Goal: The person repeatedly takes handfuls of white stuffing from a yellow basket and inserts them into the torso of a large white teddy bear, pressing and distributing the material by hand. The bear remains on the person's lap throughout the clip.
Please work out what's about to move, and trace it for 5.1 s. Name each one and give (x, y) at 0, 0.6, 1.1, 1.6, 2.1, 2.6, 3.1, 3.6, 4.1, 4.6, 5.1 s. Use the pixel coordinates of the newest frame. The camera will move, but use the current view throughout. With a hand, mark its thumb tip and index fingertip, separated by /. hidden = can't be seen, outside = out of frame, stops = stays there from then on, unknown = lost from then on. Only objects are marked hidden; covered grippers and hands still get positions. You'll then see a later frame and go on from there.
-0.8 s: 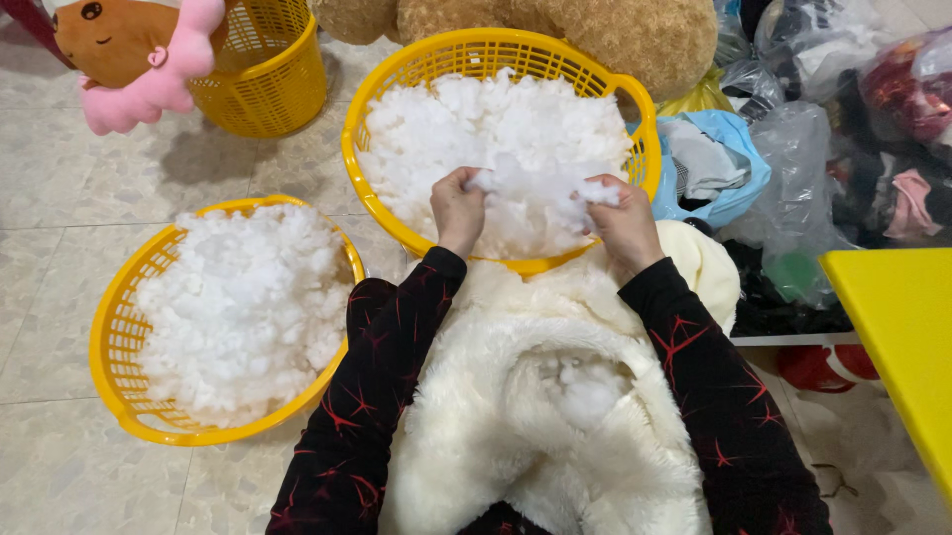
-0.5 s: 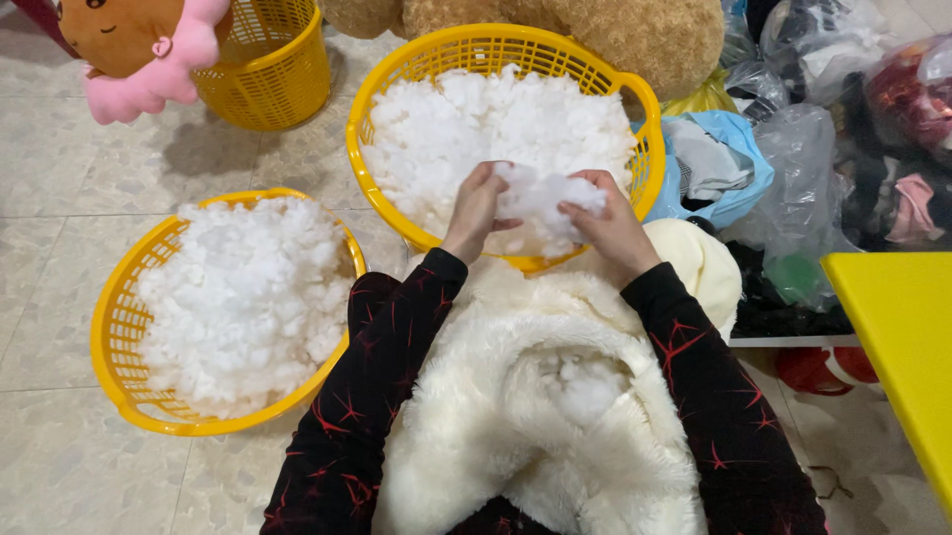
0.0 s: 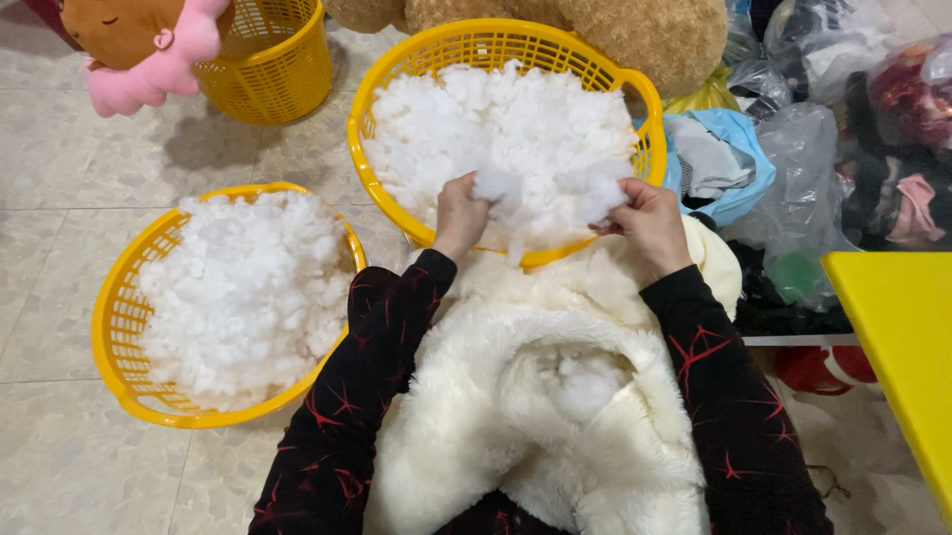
handful of white stuffing: (553, 195) (582, 210) (599, 348) (600, 340) (601, 355) (578, 374) (554, 364) (565, 372) (565, 372) hidden hidden
handful of white stuffing: hidden hidden hidden hidden hidden hidden hidden (495, 167) (536, 151) (584, 346) (568, 358)
left hand: (497, 197)/(505, 181) (582, 223)/(584, 204) (556, 350)/(586, 304) (571, 365)/(574, 303) (560, 363)/(570, 330) (558, 397)/(589, 333) (485, 219)/(482, 171) (502, 188)/(508, 180) (526, 169)/(535, 142) (568, 395)/(589, 328) (551, 355)/(568, 338)
right hand: (607, 211)/(593, 195) (564, 251)/(562, 239) (602, 401)/(600, 291) (620, 361)/(629, 342) (614, 367)/(622, 346) (584, 392)/(583, 348) (587, 391)/(581, 365) (619, 385)/(602, 345) (610, 170)/(596, 165) (585, 380)/(610, 289) (572, 366)/(566, 330)

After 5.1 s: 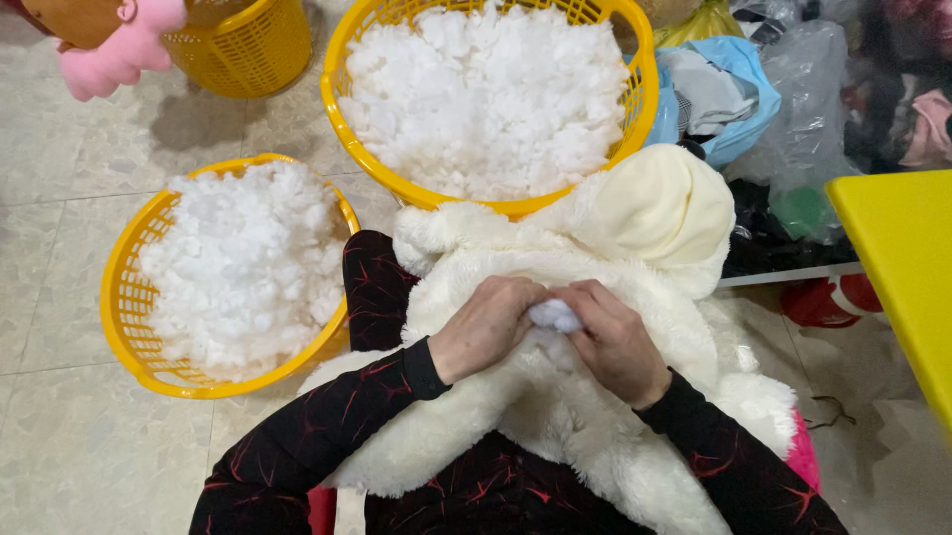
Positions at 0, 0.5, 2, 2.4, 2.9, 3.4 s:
handful of white stuffing: (553, 315) (576, 314) (565, 322) stops
handful of white stuffing: hidden hidden hidden (467, 105) (488, 53) (539, 102)
left hand: (536, 314)/(553, 295) (557, 329)/(568, 288) (474, 260)/(486, 229) (468, 164)/(478, 95) (459, 64)/(456, 49) (500, 174)/(499, 122)
right hand: (560, 324)/(551, 287) (567, 332)/(571, 283) (587, 363)/(584, 269) (524, 257)/(514, 175) (532, 195)/(544, 122) (553, 109)/(559, 86)

